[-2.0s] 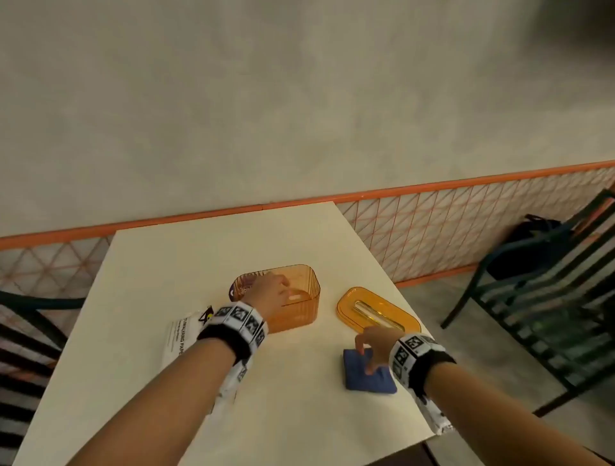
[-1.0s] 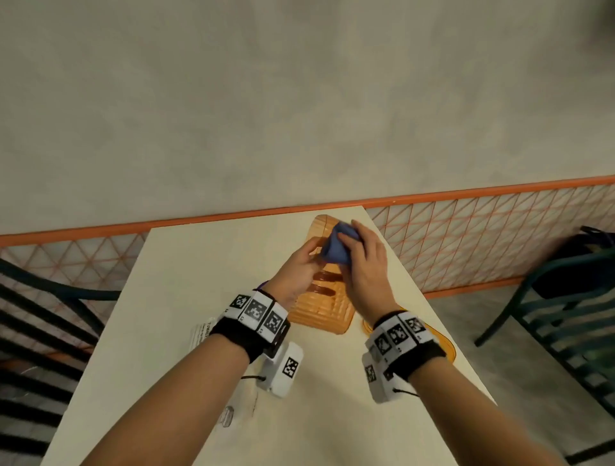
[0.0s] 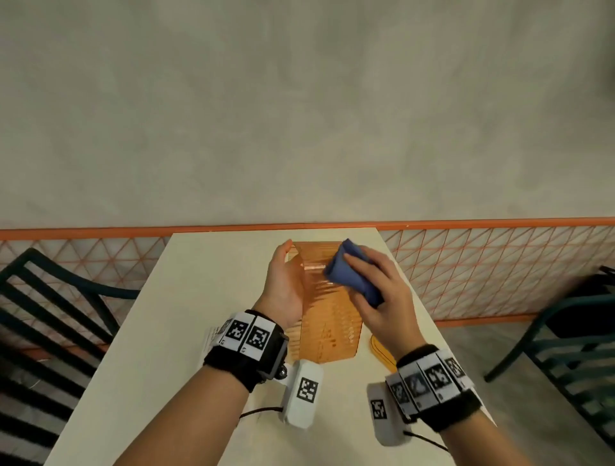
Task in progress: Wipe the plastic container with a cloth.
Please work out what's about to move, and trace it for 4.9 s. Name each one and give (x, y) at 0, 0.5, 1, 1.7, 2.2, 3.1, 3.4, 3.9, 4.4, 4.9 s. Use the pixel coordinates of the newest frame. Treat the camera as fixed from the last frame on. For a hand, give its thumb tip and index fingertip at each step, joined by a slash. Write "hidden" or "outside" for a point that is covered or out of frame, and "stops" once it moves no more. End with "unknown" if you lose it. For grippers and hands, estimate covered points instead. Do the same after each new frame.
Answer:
orange ribbed plastic container: (325, 306) (318, 297) (314, 281) (305, 262) (309, 278) (301, 310) (294, 295) (299, 303) (304, 274) (312, 286)
blue cloth: (348, 270) (315, 270) (339, 255) (308, 273) (298, 286) (289, 295) (292, 268) (303, 278) (305, 273) (305, 265)
left hand: (299, 240)/(332, 247) (296, 246)/(318, 250) (310, 263)/(323, 248) (281, 243)/(303, 234) (285, 259)/(311, 262) (277, 248)/(298, 258) (274, 249)/(293, 240) (284, 264)/(301, 251) (285, 252)/(306, 252) (279, 259)/(307, 258)
right hand: (350, 288)/(345, 256) (327, 286)/(306, 259) (344, 272)/(329, 242) (324, 284)/(298, 261) (317, 295)/(293, 273) (308, 308)/(279, 288) (307, 284)/(284, 256) (320, 289)/(294, 264) (319, 283)/(291, 261) (319, 275)/(291, 252)

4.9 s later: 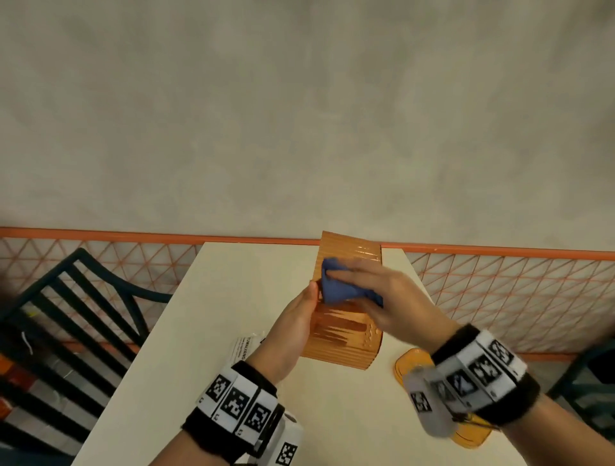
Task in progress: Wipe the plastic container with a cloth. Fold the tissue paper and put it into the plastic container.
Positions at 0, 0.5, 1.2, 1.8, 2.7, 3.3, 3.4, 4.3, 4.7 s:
orange ribbed plastic container: (344, 306) (351, 320) (340, 346) stops
blue cloth: (341, 285) (362, 315) (397, 404) (401, 407) (372, 426) stops
clear printed tissue wrapper: (245, 348) (245, 348) (245, 348) (245, 348) (244, 392) (175, 384) (179, 378) (191, 365) (191, 366)
left hand: (314, 277)/(340, 278) (330, 290)/(351, 298) (323, 364)/(331, 369) (336, 365)/(338, 356) (219, 407)/(226, 387) (158, 406)/(174, 404) (156, 401)/(173, 403) (169, 343)/(169, 334) (165, 348)/(162, 348)
right hand: (352, 295)/(326, 271) (360, 332)/(334, 307) (393, 424)/(381, 395) (390, 425)/(384, 399) (280, 386)/(281, 385) (283, 385)/(281, 396) (287, 384)/(285, 397) (290, 379)/(290, 390) (288, 377)/(288, 386)

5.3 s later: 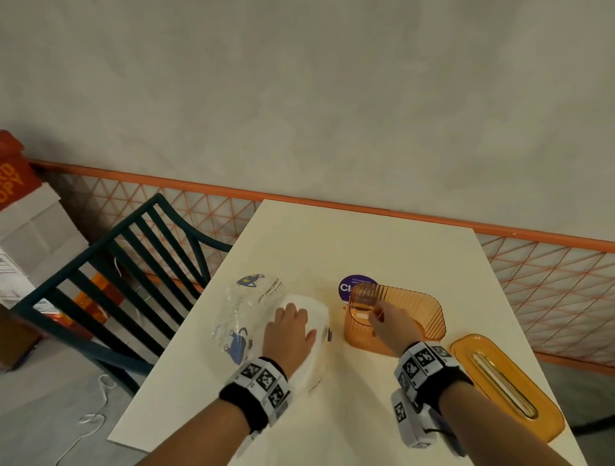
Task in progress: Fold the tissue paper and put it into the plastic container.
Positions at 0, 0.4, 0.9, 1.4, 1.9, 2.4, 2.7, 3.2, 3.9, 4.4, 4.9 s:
orange ribbed plastic container: (399, 315) (391, 321) (387, 336) (386, 344) (386, 344) (386, 344) (386, 344) (386, 344) (391, 335) stops
white folded tissue wad: (307, 322) (307, 322) (305, 321) (316, 273) (358, 293) (363, 299) (384, 304) (388, 334) (380, 336) stops
left hand: (314, 324)/(303, 314) (316, 335)/(299, 320) (292, 332)/(295, 321) (293, 280)/(295, 280) (331, 280)/(325, 263) (330, 284)/(324, 279) (350, 288)/(334, 265) (359, 316)/(366, 286) (342, 291)/(344, 271) (321, 336)/(299, 316) (309, 317)/(296, 315)
right hand: (371, 312)/(371, 318) (442, 332)/(449, 322) (441, 351)/(441, 345) (404, 290)/(403, 301) (385, 280)/(381, 261) (393, 287)/(392, 273) (422, 299)/(429, 283) (420, 324)/(413, 319) (422, 313)/(411, 307) (436, 344)/(434, 320) (434, 344)/(434, 319)

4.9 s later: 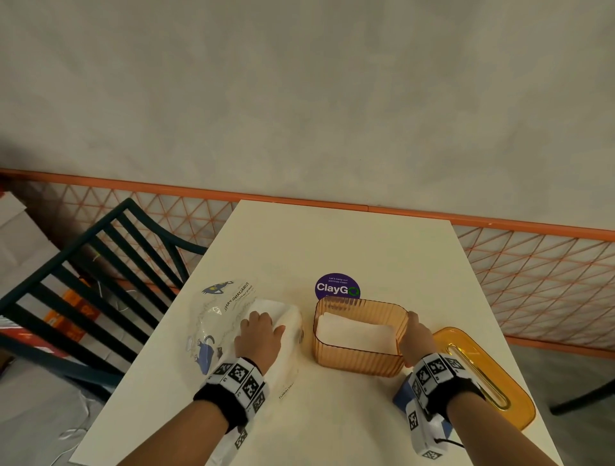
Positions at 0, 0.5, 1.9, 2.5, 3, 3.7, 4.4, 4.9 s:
white folded tissue wad: (280, 325) (283, 332) (333, 301) (368, 325) (362, 330) (355, 337) stops
white folded tissue wad: hidden hidden hidden (265, 332) (265, 332) (265, 332) (266, 342) (268, 303)
left hand: (282, 321)/(269, 319) (268, 321)/(264, 313) (297, 286)/(297, 281) (329, 307)/(328, 306) (340, 322)/(341, 333) (252, 328)/(239, 322) (265, 329)/(251, 325) (266, 289)/(273, 278)
right hand: (409, 341)/(409, 315) (406, 335)/(408, 315) (371, 293)/(373, 269) (395, 327)/(398, 314) (382, 335)/(373, 327) (405, 342)/(409, 324) (406, 340)/(409, 325) (364, 266)/(363, 268)

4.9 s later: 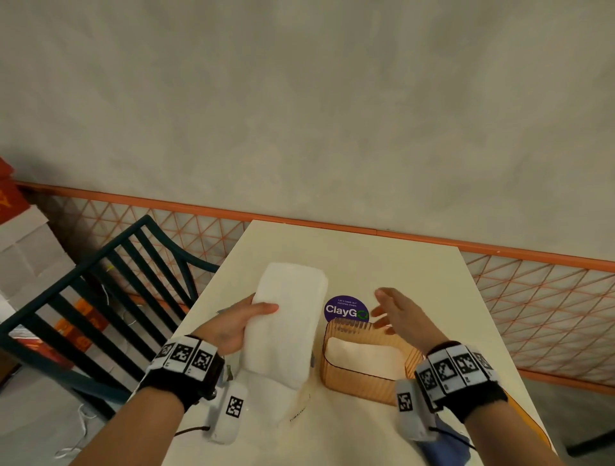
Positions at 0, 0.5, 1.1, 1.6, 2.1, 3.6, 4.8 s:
white folded tissue wad: (285, 322) (336, 325) (371, 326) (372, 354) (368, 361) (370, 362) hidden
white folded tissue wad: hidden hidden hidden (267, 362) (267, 362) (276, 362) (379, 347)
left hand: (282, 308)/(286, 298) (301, 297)/(313, 304) (335, 316)/(330, 304) (339, 332)/(342, 324) (351, 370)/(357, 344) (272, 356)/(268, 335) (339, 325)/(333, 294)
right hand: (376, 290)/(374, 291) (366, 302)/(360, 299) (406, 324)/(425, 297) (404, 354)/(411, 320) (384, 375)/(374, 348) (415, 347)/(419, 336) (407, 340)/(410, 343)

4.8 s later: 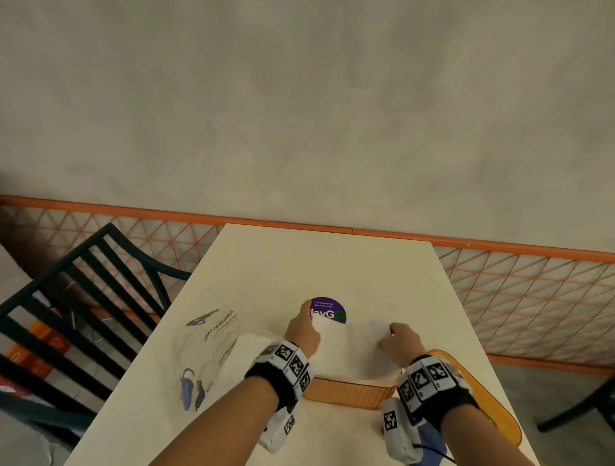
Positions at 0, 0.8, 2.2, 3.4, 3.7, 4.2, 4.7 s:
white folded tissue wad: (352, 351) (347, 361) (327, 373) stops
white folded tissue wad: (238, 363) (238, 363) (256, 379) (270, 339) (272, 352) (277, 334) (254, 333)
left hand: (313, 330)/(307, 298) (335, 374)/(331, 356) (246, 375)/(229, 361) (270, 326)/(283, 319) (271, 341)/(288, 330) (255, 308)/(262, 314) (234, 332)/(245, 346)
right hand: (382, 340)/(384, 342) (362, 371)/(356, 357) (393, 367)/(395, 344) (342, 296)/(326, 332) (319, 293)/(296, 316) (310, 308)/(305, 300) (280, 334)/(278, 304)

